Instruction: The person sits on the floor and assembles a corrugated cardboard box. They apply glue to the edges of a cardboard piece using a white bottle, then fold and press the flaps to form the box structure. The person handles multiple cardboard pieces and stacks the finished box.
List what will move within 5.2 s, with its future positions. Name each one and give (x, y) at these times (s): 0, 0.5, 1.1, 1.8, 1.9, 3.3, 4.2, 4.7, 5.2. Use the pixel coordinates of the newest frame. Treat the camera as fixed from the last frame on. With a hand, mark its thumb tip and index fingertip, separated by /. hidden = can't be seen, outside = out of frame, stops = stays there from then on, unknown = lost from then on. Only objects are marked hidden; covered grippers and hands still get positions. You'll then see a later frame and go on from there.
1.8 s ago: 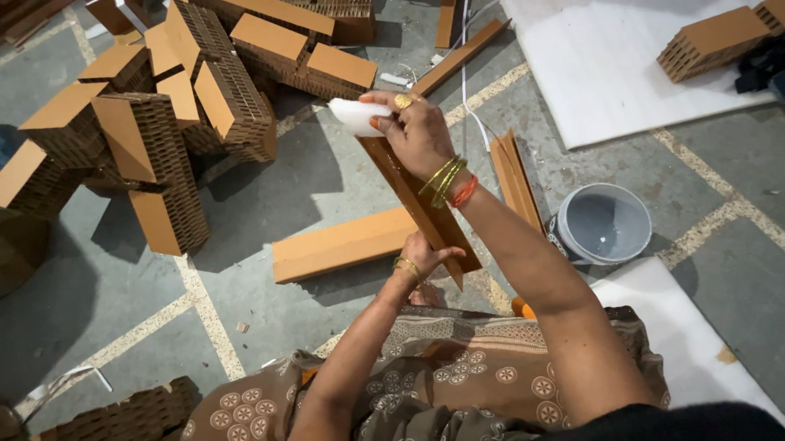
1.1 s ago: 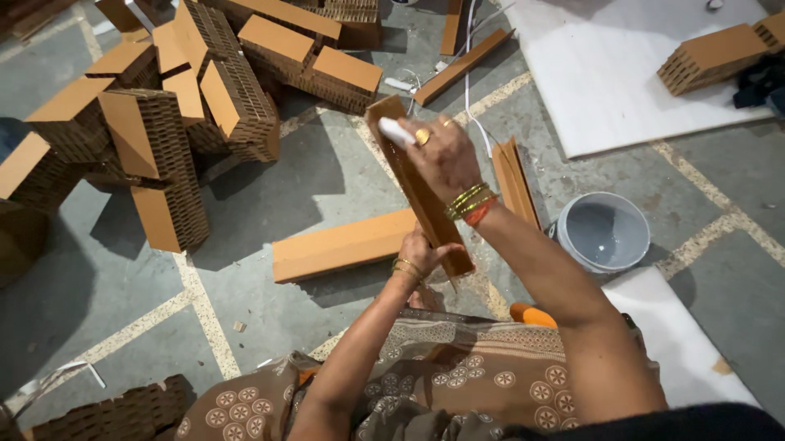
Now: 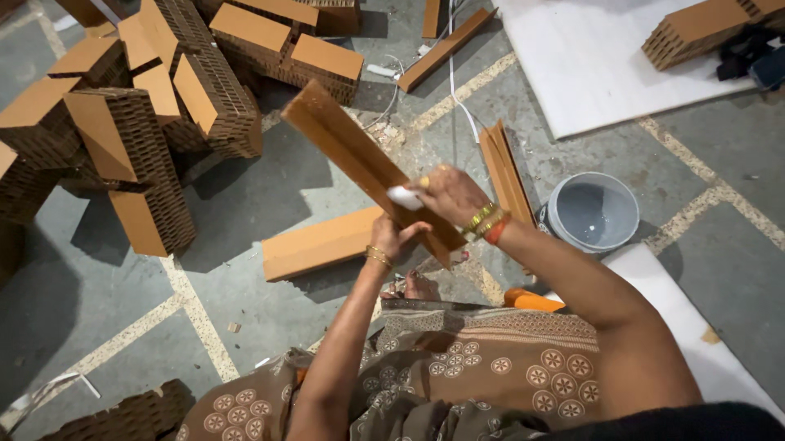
long brown cardboard angle strip: (373, 172) (326, 189) (369, 183) (433, 208) (414, 203) (357, 221) (354, 218) (350, 207) (321, 193)
small white foam glue applicator: (405, 197) (457, 213) (441, 227) (448, 194) (496, 167) (610, 250) (594, 258) (586, 262) (586, 262)
left hand: (429, 226)/(414, 211) (392, 215)/(387, 217) (440, 236)/(425, 231) (468, 255)/(454, 242) (450, 262)/(437, 260) (393, 234)/(390, 234) (384, 222)/(381, 221) (378, 207)/(382, 217) (363, 205)/(363, 204)
right hand: (415, 198)/(407, 190) (469, 211)/(462, 197) (446, 227)/(441, 215) (465, 193)/(458, 177) (514, 176)/(511, 157) (619, 273)/(621, 269) (620, 286)/(623, 285) (663, 235)/(657, 235) (437, 236)/(436, 183)

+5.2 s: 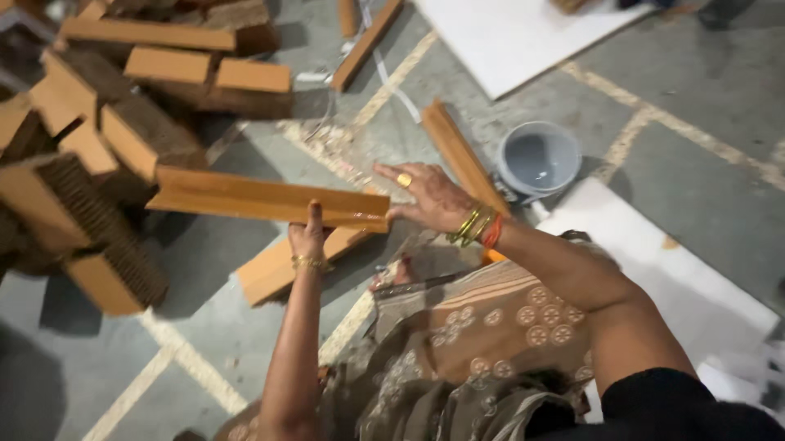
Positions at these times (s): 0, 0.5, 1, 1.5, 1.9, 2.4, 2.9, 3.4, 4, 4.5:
long brown cardboard angle strip: (270, 200) (256, 217) (263, 219) (260, 213) (251, 193) (247, 205) (267, 210) (285, 204) (279, 225) (285, 231)
left hand: (315, 203)/(316, 202) (294, 212)/(298, 211) (323, 216)/(323, 220) (328, 217)/(322, 219) (310, 228)/(300, 203) (307, 233)/(296, 203) (321, 226)/(314, 218) (345, 233)/(337, 215) (299, 250)/(277, 202) (300, 232)/(294, 223)
right hand: (390, 216)/(377, 164) (355, 239)/(344, 179) (350, 255)/(340, 194) (350, 250)/(343, 198) (347, 246)/(338, 194) (340, 254)/(332, 209) (356, 240)/(350, 233) (324, 241)/(310, 190) (339, 237)/(315, 204) (332, 243)/(328, 230)

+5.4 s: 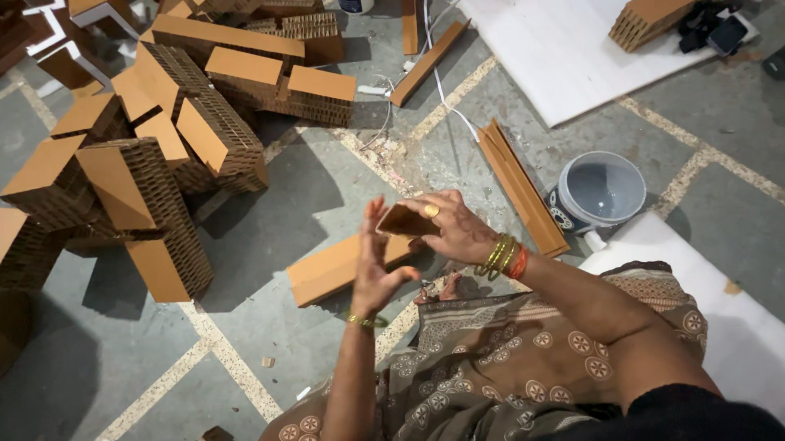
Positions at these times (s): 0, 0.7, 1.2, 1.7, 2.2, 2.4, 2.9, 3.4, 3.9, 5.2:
long brown cardboard angle strip: (405, 222) (394, 239) (372, 240) (376, 223) (372, 239) (360, 238) (338, 227) (325, 223) (291, 232) (265, 235)
left hand: (419, 269)/(384, 214) (394, 242)/(389, 234) (364, 252)/(348, 241) (386, 259)/(367, 222) (393, 242)/(385, 232) (370, 244)/(353, 234) (372, 248)/(346, 219) (392, 239)/(386, 232) (347, 238)/(339, 226) (374, 238)/(361, 227)
right hand: (411, 248)/(398, 207) (402, 243)/(394, 230) (414, 247)/(387, 213) (404, 242)/(392, 224) (397, 247)/(390, 230) (414, 247)/(394, 190) (416, 243)/(395, 213) (406, 245)/(400, 234) (426, 256)/(407, 224) (416, 255)/(405, 213)

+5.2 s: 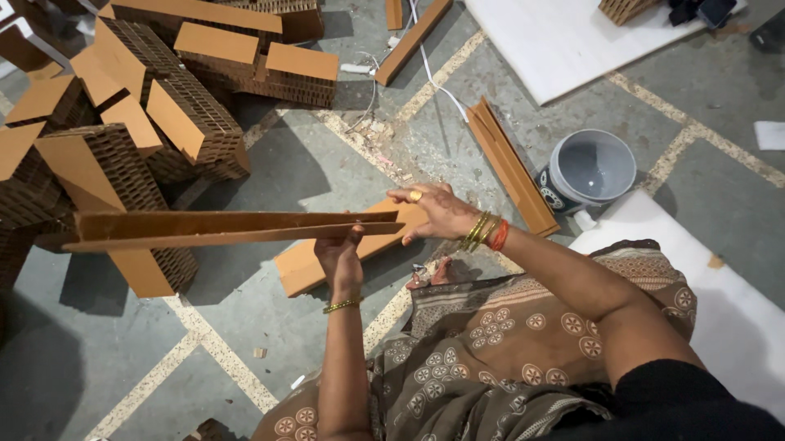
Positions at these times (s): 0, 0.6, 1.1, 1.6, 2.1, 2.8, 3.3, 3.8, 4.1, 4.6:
long brown cardboard angle strip: (245, 228) (265, 220) (295, 208) (323, 220) (345, 208) (356, 210) (370, 213) (369, 215) (379, 218) (379, 221)
left hand: (359, 227)/(345, 216) (376, 223)/(368, 217) (300, 216)/(308, 191) (346, 216)/(337, 211) (325, 217)/(338, 198) (355, 214)/(348, 204) (387, 215)/(370, 198) (363, 218)/(356, 211) (381, 225)/(374, 208) (377, 225)/(372, 219)
right hand: (404, 243)/(390, 200) (407, 247)/(393, 204) (415, 208)/(410, 192) (414, 235)/(396, 190) (404, 217)/(398, 200) (400, 224)/(382, 186) (396, 211)/(389, 204) (400, 221)/(385, 202) (400, 216)/(387, 207) (403, 210)/(394, 210)

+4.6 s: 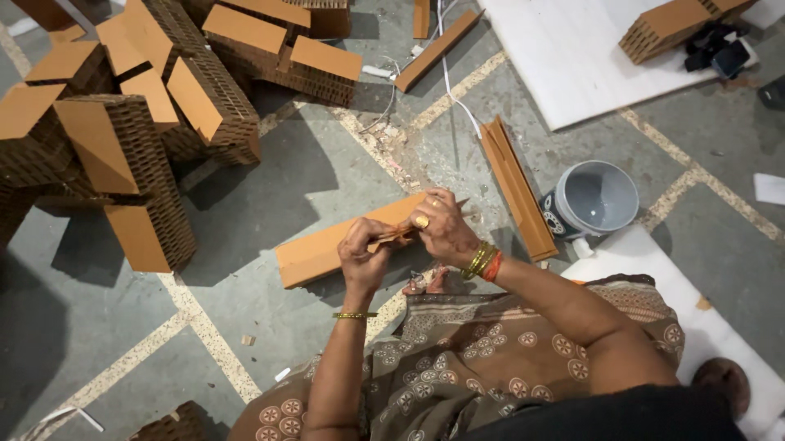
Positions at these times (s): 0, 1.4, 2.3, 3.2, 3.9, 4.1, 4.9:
long brown cardboard angle strip: (392, 234) (337, 223) (290, 220) (294, 212) (282, 224) (286, 227) (350, 212)
left hand: (391, 238)/(387, 231) (390, 234)/(390, 227) (332, 233)/(323, 221) (355, 227)/(344, 220) (320, 225)/(311, 210) (327, 227)/(315, 211) (216, 250)/(248, 222)
right hand: (417, 226)/(408, 225) (408, 241)/(402, 228) (417, 253)/(405, 222) (410, 253)/(410, 243) (417, 224)/(402, 213) (420, 218)/(406, 207) (446, 193)/(440, 175)

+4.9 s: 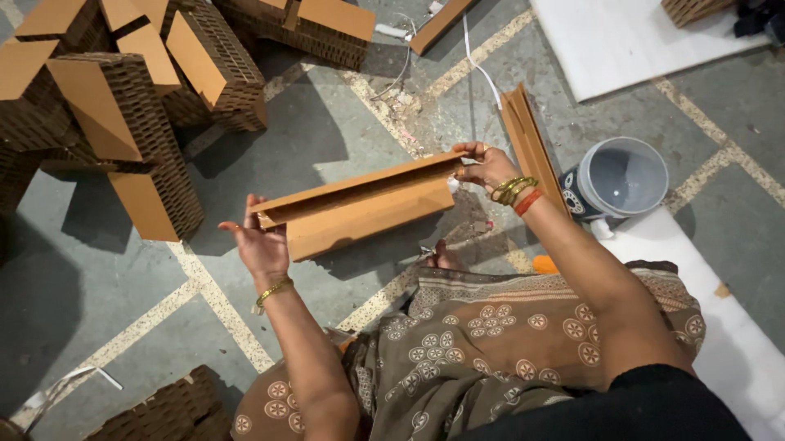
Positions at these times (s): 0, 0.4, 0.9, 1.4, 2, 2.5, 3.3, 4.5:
long brown cardboard angle strip: (359, 189) (361, 180) (361, 176) (363, 184) (368, 185) (363, 187) (367, 204) (373, 225)
left hand: (220, 226)/(252, 196) (254, 195)/(266, 186) (265, 188)/(270, 179) (280, 201)/(279, 194) (323, 220)/(301, 189) (330, 254)/(309, 190) (323, 243)/(311, 213) (333, 264)/(319, 233)
right hand: (461, 171)/(455, 151) (458, 148)/(450, 147) (441, 154)/(440, 137) (438, 160)/(436, 146) (424, 184)/(423, 154) (436, 217)/(407, 161) (436, 212)/(412, 174) (435, 225)/(417, 187)

